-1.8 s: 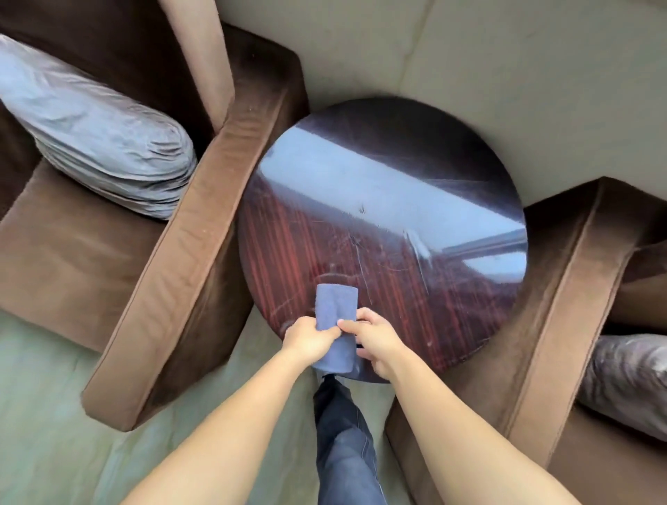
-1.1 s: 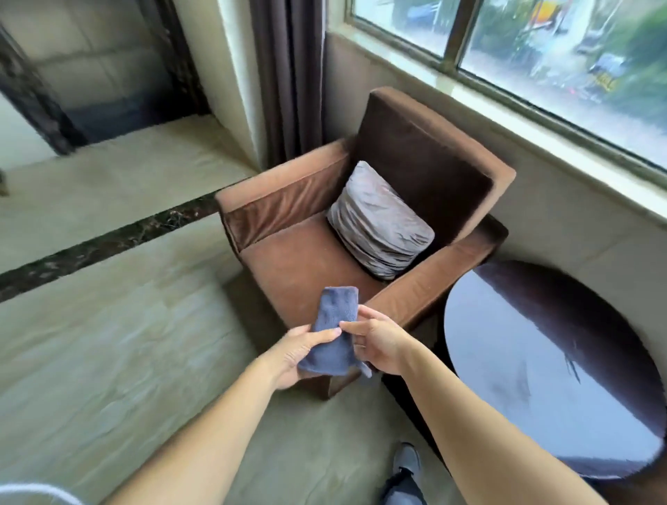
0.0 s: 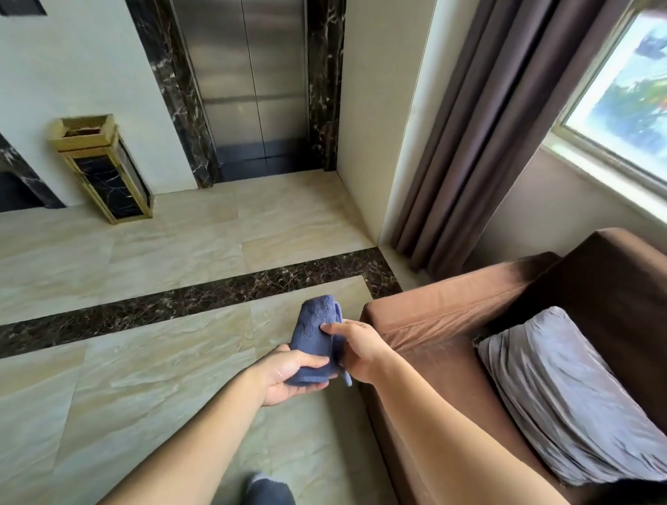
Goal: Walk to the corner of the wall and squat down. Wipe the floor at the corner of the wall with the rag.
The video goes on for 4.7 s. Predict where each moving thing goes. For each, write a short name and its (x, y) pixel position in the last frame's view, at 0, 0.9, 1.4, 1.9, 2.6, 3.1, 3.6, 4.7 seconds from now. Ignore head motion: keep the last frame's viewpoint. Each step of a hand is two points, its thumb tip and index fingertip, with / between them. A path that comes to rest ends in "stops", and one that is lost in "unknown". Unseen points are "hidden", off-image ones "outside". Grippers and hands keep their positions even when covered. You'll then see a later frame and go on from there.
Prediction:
dark blue rag: (316, 339) (347, 172) (360, 176) (359, 227) (359, 239) (363, 243) (356, 229) (355, 226)
left hand: (329, 365)/(330, 357) (343, 165)/(340, 165) (354, 176)/(351, 176) (356, 229)/(353, 228) (338, 238)/(332, 230) stops
right hand: (319, 334)/(317, 331) (354, 171)/(360, 171) (364, 173)/(372, 169) (363, 226)/(365, 221) (350, 239)/(362, 237) (356, 243)/(362, 243) (356, 224)/(360, 225) (345, 228)/(348, 222)

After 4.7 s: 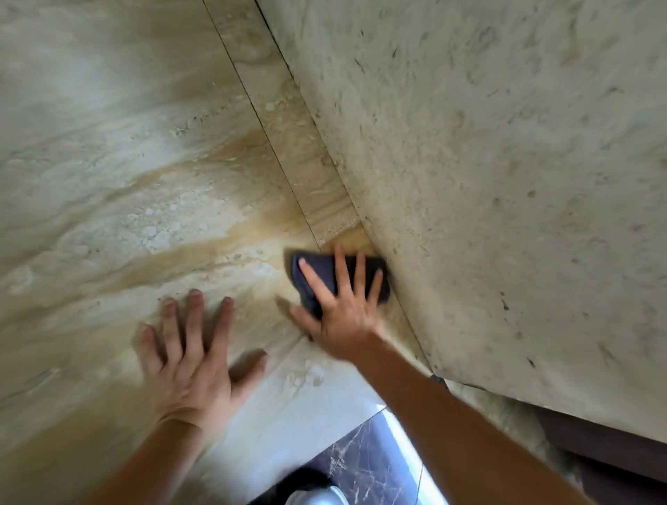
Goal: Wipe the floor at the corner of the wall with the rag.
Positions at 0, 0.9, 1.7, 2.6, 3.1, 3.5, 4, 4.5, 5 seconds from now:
dark blue rag: (338, 281) (331, 258) (293, 178) (292, 159) (277, 134) (256, 78) (232, 28) (228, 23) outside
left hand: (262, 360)/(222, 308) (258, 364)/(224, 307) (264, 355)/(231, 314) (201, 131)/(173, 92) (149, 95)/(132, 62) (153, 50)/(119, 11) (158, 50)/(120, 9) (155, 43)/(120, 10) (159, 40)/(117, 6)
right hand: (291, 303)/(304, 257) (312, 257)/(315, 240) (270, 196)/(267, 167) (271, 169)/(274, 151) (264, 153)/(259, 132) (230, 84)/(240, 65) (215, 42)/(216, 28) (212, 44)/(211, 23) outside

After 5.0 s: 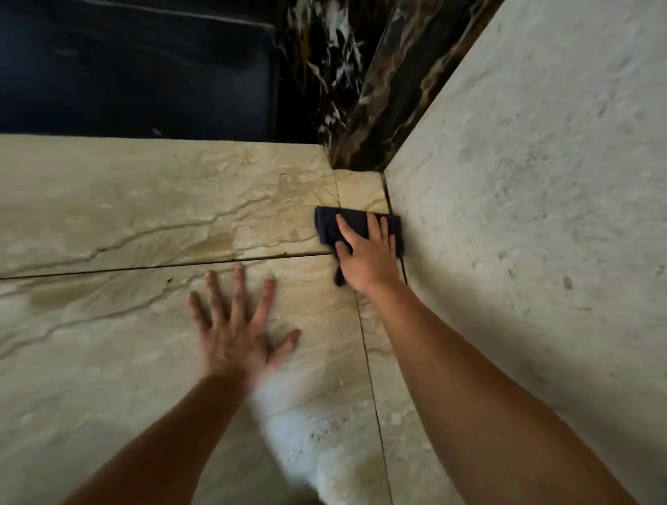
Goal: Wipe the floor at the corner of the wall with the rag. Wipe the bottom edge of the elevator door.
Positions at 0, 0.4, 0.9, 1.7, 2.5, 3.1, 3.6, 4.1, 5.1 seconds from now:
dark blue rag: (357, 231) (356, 270) (362, 282) (342, 325) (267, 111) (271, 142) (246, 53) (241, 66) (238, 44)
left hand: (298, 328)/(267, 275) (294, 333)/(266, 282) (295, 331)/(267, 279) (207, 309)/(195, 288) (204, 167)/(167, 136) (212, 175)/(178, 155) (213, 179)/(176, 156) (214, 179)/(178, 153) (213, 181)/(179, 163)
right hand: (338, 242)/(339, 215) (330, 289)/(335, 258) (336, 304)/(342, 272) (317, 357)/(319, 318) (251, 119)/(249, 100) (254, 160)/(253, 137) (226, 58)/(228, 46) (223, 69)/(224, 55) (216, 47)/(219, 35)

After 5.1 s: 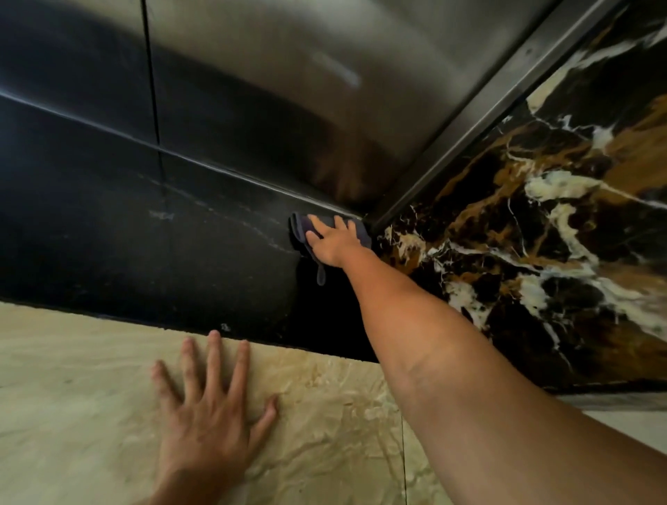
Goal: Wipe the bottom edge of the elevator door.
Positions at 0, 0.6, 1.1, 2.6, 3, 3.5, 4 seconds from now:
dark blue rag: (329, 233) (331, 240) (385, 463) outside outside outside outside
left hand: (269, 402)/(232, 356) (272, 400)/(234, 356) (292, 427)/(263, 368) outside/(314, 484) outside/(314, 479) outside/(311, 475) outside/(321, 483)
right hand: (309, 233)/(313, 217) (312, 241)/(316, 225) (372, 491)/(363, 447) outside outside outside outside

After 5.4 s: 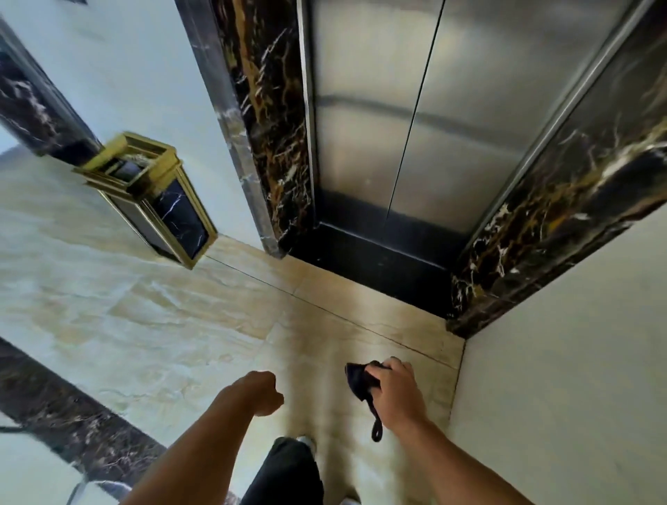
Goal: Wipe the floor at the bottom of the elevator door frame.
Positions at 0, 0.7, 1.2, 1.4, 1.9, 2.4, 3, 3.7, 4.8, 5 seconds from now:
dark blue rag: (367, 381) (338, 258) (328, 224) (326, 229) (323, 242) (314, 239) (315, 236) (302, 250) (324, 248) (309, 264)
left hand: (277, 392)/(264, 394) (274, 281)/(270, 286) (296, 260)/(292, 266) (305, 268)/(301, 269) (304, 282)/(294, 281) (305, 279)/(295, 280) (301, 272)/(286, 269) (300, 274)/(286, 273) (295, 274)/(285, 277) (286, 274)/(283, 277)
right hand: (373, 381)/(365, 364) (339, 258)/(339, 250) (327, 225)/(325, 222) (327, 231)/(325, 226) (324, 243)/(321, 238) (319, 238)/(313, 238) (312, 244)/(317, 232) (312, 253)/(301, 247) (330, 259)/(321, 251) (320, 270)/(308, 264)

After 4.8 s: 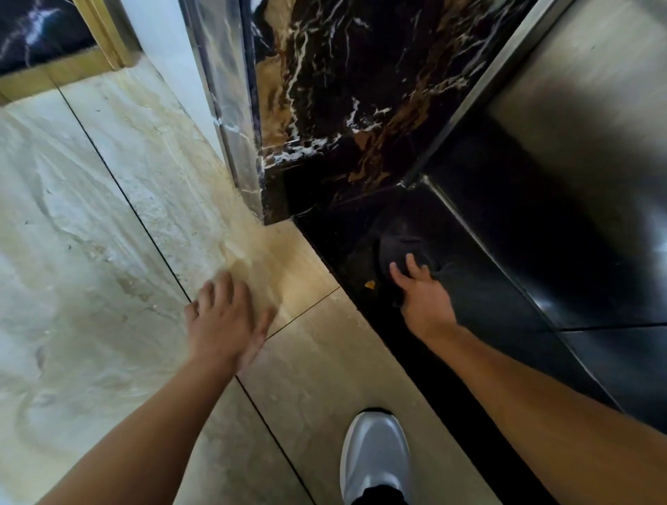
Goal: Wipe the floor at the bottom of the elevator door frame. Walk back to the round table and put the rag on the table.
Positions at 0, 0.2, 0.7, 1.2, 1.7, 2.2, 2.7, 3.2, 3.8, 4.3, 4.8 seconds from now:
dark blue rag: (402, 260) (336, 284) (299, 255) (245, 282) (152, 106) (149, 144) (280, 333) hidden hidden hidden hidden
left hand: (275, 305)/(245, 289) (246, 290)/(237, 287) (226, 299)/(225, 277) (155, 300)/(135, 268) (167, 257)/(164, 261) (168, 262)/(161, 248) (205, 405)/(189, 373) unknown
right hand: (402, 301)/(391, 262) (359, 320)/(332, 285) (301, 292)/(288, 259) (227, 310)/(238, 265) (145, 123)/(149, 106) (123, 164)/(150, 139) (268, 362)/(275, 327) unknown

